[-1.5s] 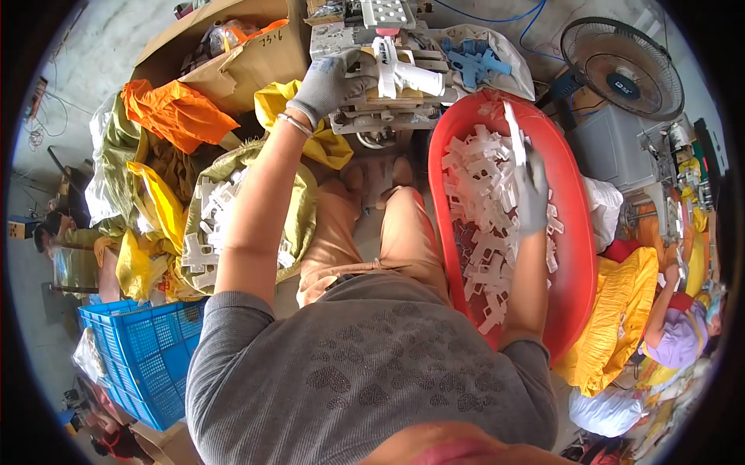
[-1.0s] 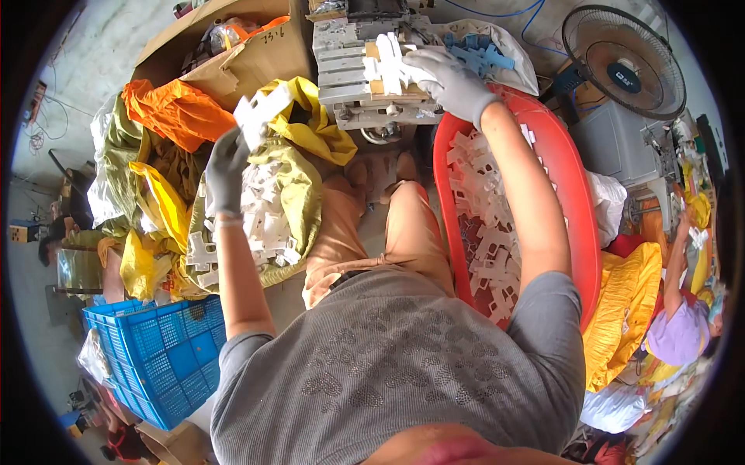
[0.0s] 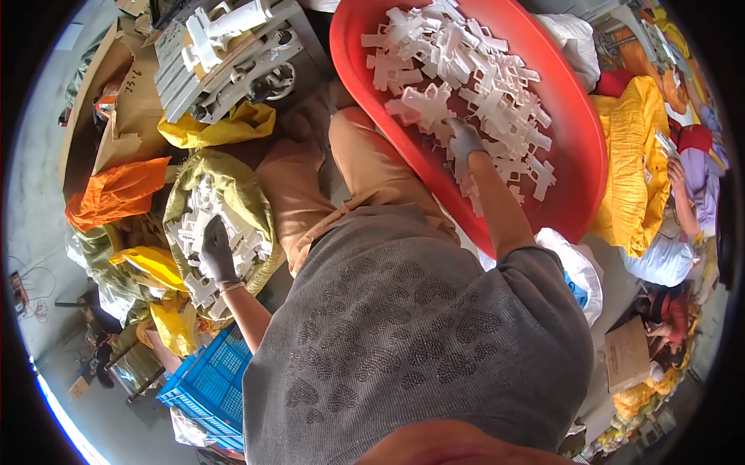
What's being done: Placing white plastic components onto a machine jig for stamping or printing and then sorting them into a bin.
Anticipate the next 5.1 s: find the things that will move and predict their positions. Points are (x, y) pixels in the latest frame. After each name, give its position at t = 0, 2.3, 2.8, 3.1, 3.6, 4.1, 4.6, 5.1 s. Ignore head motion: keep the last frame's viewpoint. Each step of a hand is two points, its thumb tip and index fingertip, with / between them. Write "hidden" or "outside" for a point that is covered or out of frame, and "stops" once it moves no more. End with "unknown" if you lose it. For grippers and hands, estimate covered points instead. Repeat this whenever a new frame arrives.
white plastic toy gun shell: (426, 108) (215, 35) (216, 35) (216, 35) (216, 35) (216, 35) (180, 65) hidden
white plastic toy gun shell: hidden hidden hidden hidden hidden (456, 110) outside (221, 32)
left hand: (218, 225)/(216, 218) (191, 259)/(188, 254) (213, 218)/(210, 211) (219, 227)/(217, 220) (221, 189)/(220, 179) (180, 93)/(169, 79) (181, 99)/(163, 88) (181, 258)/(175, 254)
right hand: (452, 134)/(447, 116) (266, 8)/(264, 4) (439, 114)/(449, 102) (472, 109)/(470, 91) (437, 144)/(452, 120) (461, 119)/(463, 113) (372, 15)/outside (262, 14)/(229, 14)

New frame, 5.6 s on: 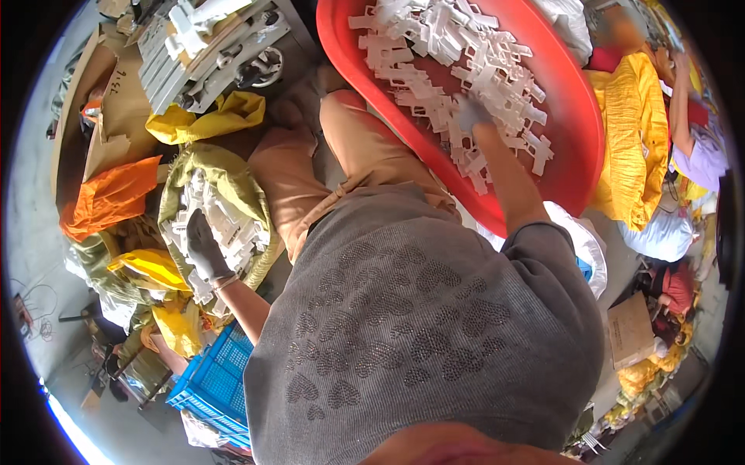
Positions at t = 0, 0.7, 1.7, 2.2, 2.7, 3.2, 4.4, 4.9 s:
white plastic toy gun shell: hidden hidden (430, 30) (184, 29) (193, 28) (193, 28) (193, 28) (149, 69)
white plastic toy gun shell: hidden hidden hidden hidden hidden (404, 75) (430, 58) outside
left hand: (199, 218)/(196, 211) (208, 206)/(206, 197) (182, 46)/(167, 36) (176, 263)/(168, 260) (199, 226)/(196, 217) (211, 222)/(209, 213) (186, 56)/(169, 38) (157, 100)/(142, 89)
right hand: (451, 105)/(452, 89) (453, 133)/(446, 126) (462, 46)/(444, 35) (245, 4)/outside (386, 36)/(382, 27) (425, 80)/(427, 75) (448, 71)/(442, 58) outside

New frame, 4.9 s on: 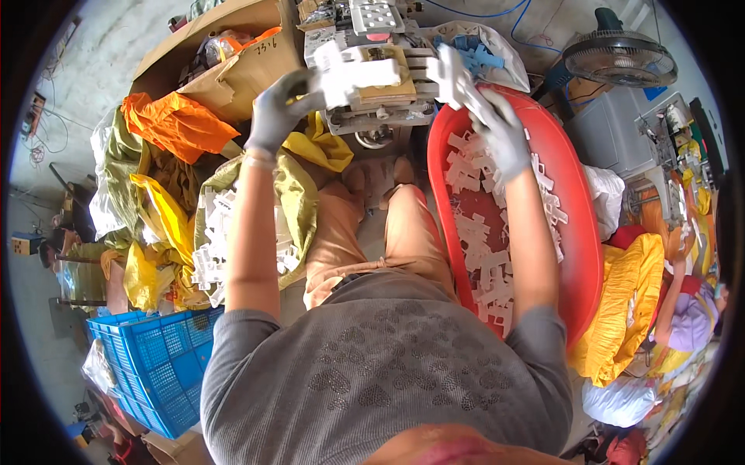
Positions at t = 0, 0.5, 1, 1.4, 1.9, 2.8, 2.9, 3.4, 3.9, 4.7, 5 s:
white plastic toy gun shell: (458, 81) (393, 73) (390, 75) (390, 75) (390, 75) (390, 75) (392, 72) (251, 150) hidden hidden hidden
white plastic toy gun shell: hidden hidden hidden (472, 231) (463, 249) (504, 197) (505, 148) (385, 69) (398, 77) stops
left hand: (317, 96)/(310, 77) (209, 233)/(211, 228) (258, 207)/(259, 200) (267, 206)/(269, 198) (281, 182)/(282, 172) (365, 82)/(355, 60) (368, 80)/(356, 59) (232, 177)/(224, 166) (204, 267)/(198, 263) (206, 238)/(203, 232) (246, 170)/(247, 163)
right hand: (483, 108)/(477, 94) (417, 78)/(414, 63) (473, 249)/(489, 245) (470, 254)/(475, 250) (463, 263)/(464, 252) (502, 222)/(505, 207) (508, 177)/(511, 161) (418, 89)/(403, 63) (467, 124)/(466, 117) (469, 236)/(472, 232) (462, 242)/(460, 233)

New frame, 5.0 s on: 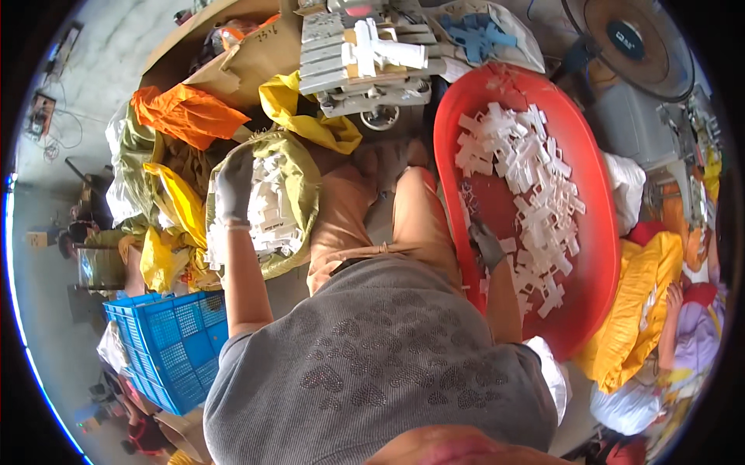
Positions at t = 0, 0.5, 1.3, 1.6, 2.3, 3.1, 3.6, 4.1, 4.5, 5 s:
white plastic toy gun shell: (381, 49) (381, 49) (336, 39) (242, 131) hidden hidden hidden hidden hidden hidden
white plastic toy gun shell: (466, 214) (485, 207) (473, 55) (380, 42) (359, 44) stops
yellow tape roll: hidden hidden hidden hidden hidden hidden hidden (439, 120) (434, 80) (447, 12)
left hand: (247, 154)/(248, 146) (329, 69)/(327, 51) (337, 62)/(319, 43) (244, 159)/(230, 150) (215, 236)/(205, 232) (245, 198)/(244, 191) (236, 180)/(236, 170) (357, 82)/(372, 46) (345, 48)/(357, 48) (310, 11)/(322, 10)
right hand: (472, 227)/(472, 217) (492, 223)/(488, 210) (488, 90)/(493, 68) (427, 59)/(408, 34) (439, 75)/(424, 49) unknown

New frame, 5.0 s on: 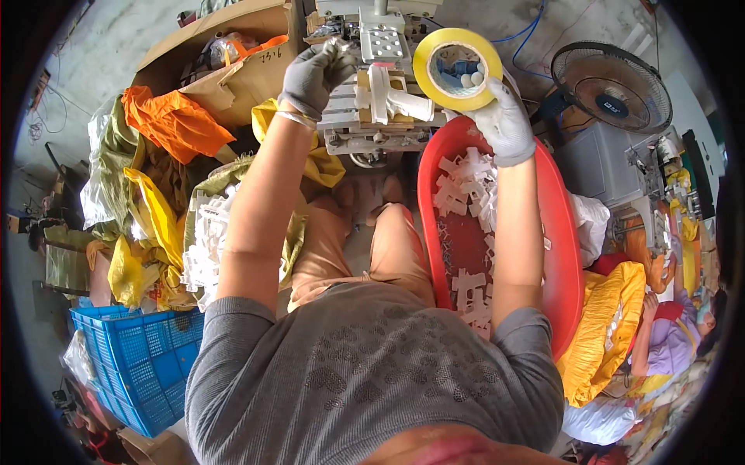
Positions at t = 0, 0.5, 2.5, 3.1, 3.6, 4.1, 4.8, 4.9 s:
yellow tape roll: (458, 70) (467, 51) (452, 96) hidden hidden hidden hidden hidden
left hand: (329, 44)/(340, 46) (330, 23)/(341, 23) (272, 74)/(284, 72) (172, 169)/(225, 98) (232, 164)/(254, 153) (283, 186)/(300, 180) (336, 236)/(343, 235) (348, 240)/(353, 239)
right hand: (492, 80)/(484, 63) (501, 64)/(484, 52) (500, 115)/(480, 99) unknown

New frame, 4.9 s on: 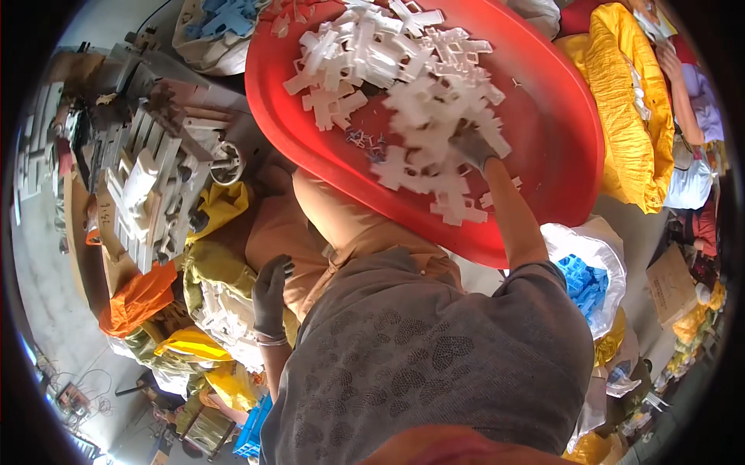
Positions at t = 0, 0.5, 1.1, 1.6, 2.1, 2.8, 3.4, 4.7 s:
white plastic toy gun shell: hidden hidden (386, 154) (262, 226) (294, 144) (319, 163) (278, 212) (295, 186)
left hand: (278, 269)/(283, 258) (290, 275)/(292, 268) (320, 227)/(301, 198) (246, 239)/(253, 225) (201, 276)/(197, 261) (255, 364)/(257, 363) (274, 354)/(278, 355) (186, 317)/(180, 309)
right hand: (457, 141)/(457, 130) (431, 65)/(446, 44) (418, 146)/(416, 144) (309, 230)/(269, 207) (335, 151)/(316, 169) (345, 165)/(332, 170) (297, 214)/(299, 214) (328, 187)/(310, 189)

